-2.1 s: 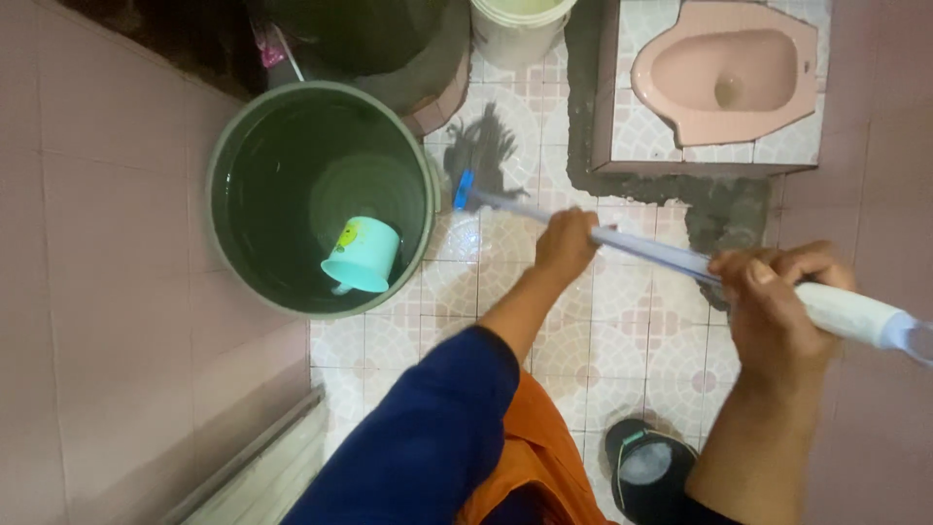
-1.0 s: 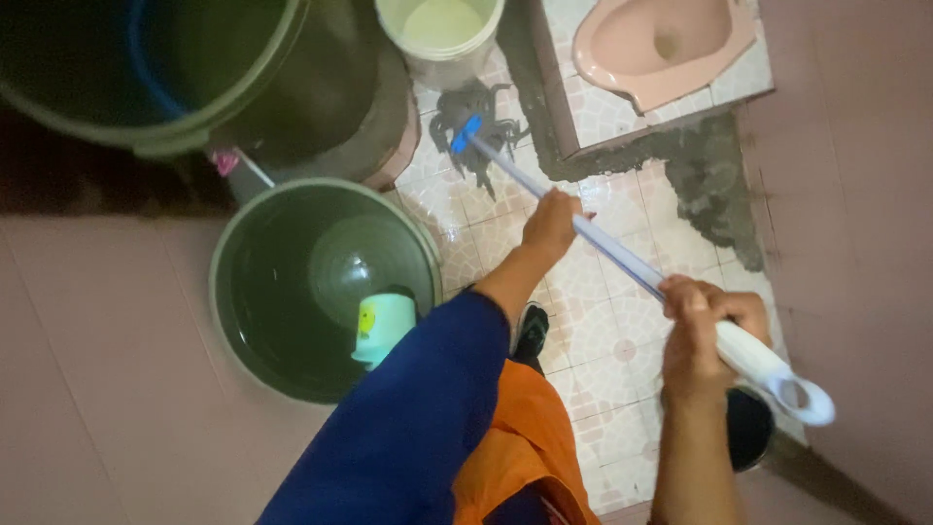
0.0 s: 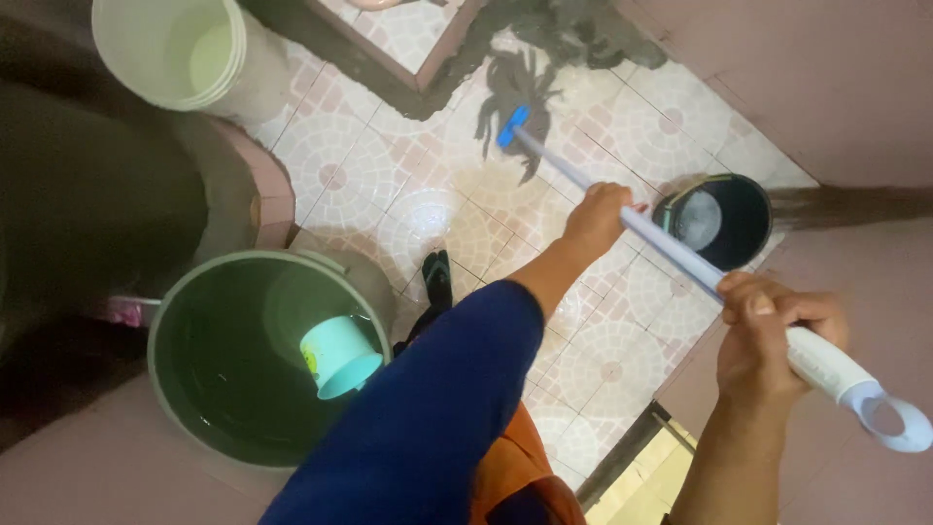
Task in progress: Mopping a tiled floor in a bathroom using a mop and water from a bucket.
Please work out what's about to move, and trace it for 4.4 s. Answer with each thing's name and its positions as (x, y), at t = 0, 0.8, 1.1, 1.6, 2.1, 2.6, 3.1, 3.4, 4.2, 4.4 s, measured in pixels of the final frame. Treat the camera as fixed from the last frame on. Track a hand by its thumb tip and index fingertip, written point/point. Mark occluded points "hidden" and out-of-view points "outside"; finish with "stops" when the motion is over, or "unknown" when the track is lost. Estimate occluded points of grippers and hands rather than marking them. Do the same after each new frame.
string mop with white and blue handle: (639, 225) (731, 339) (817, 319) (834, 241) (667, 223) (696, 274) (694, 265) (593, 243) (488, 245) (461, 229)
left hand: (645, 209)/(626, 213) (721, 321)/(701, 315) (801, 309)/(789, 299) (798, 240)/(812, 230) (639, 224)/(645, 206) (690, 258)/(671, 254) (674, 268)/(675, 254) (577, 243)/(578, 229) (504, 219)/(491, 230) (474, 203)/(462, 215)
right hand: (765, 300)/(779, 323) (850, 465)/(860, 488) outside/(930, 501) outside (847, 301)/(841, 322) outside/(902, 441) (916, 356)/(897, 384) (771, 291)/(775, 305) (601, 311)/(616, 321) (547, 293)/(569, 305)

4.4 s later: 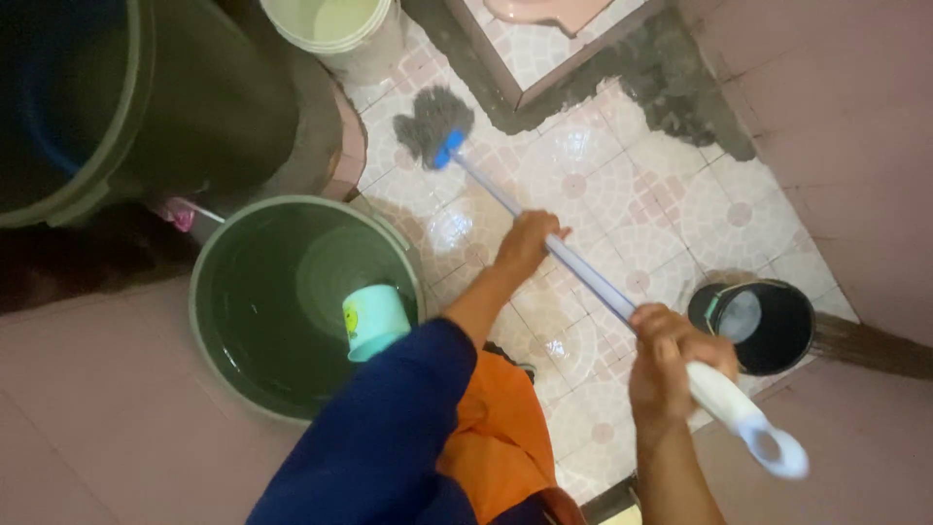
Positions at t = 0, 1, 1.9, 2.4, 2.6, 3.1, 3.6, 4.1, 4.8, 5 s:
string mop with white and blue handle: (564, 252) (796, 406) (794, 313) (733, 352) (740, 387) (761, 472) (820, 401) (911, 383) outside outside
left hand: (569, 231)/(553, 237) (767, 393)/(767, 382) (758, 296)/(771, 291) (689, 326)/(702, 314) (697, 354)/(702, 343) (750, 443)/(739, 417) (755, 363)/(772, 359) (847, 363)/(838, 352) (910, 387)/(921, 377) (892, 375)/(895, 363)
right hand: (665, 347)/(676, 366) outside (925, 453)/(906, 465) (888, 499)/(881, 510) outside outside outside outside outside outside

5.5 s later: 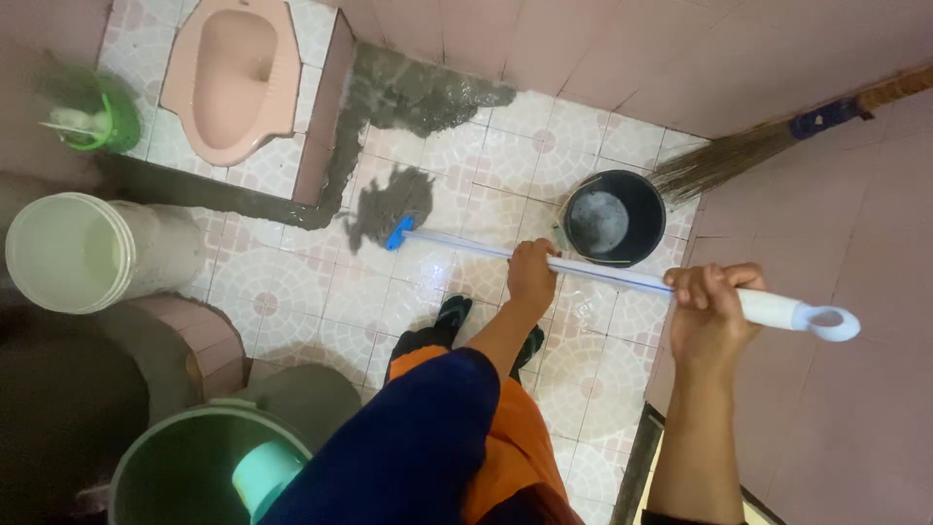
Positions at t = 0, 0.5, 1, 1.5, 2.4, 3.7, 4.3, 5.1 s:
string mop with white and blue handle: (569, 265) (685, 248) (712, 249) (608, 346) outside (787, 518) (571, 497) outside
left hand: (559, 261)/(554, 251) (659, 232)/(668, 221) (705, 232)/(690, 232) (601, 316)/(597, 310) (635, 494)/(640, 488) (747, 469)/(744, 460) (560, 446)/(550, 424) (721, 494)/(711, 480)
right hand: (718, 268)/(728, 286) (818, 298)/(834, 322) (793, 309)/(812, 332) (717, 432)/(734, 444) outside outside outside outside

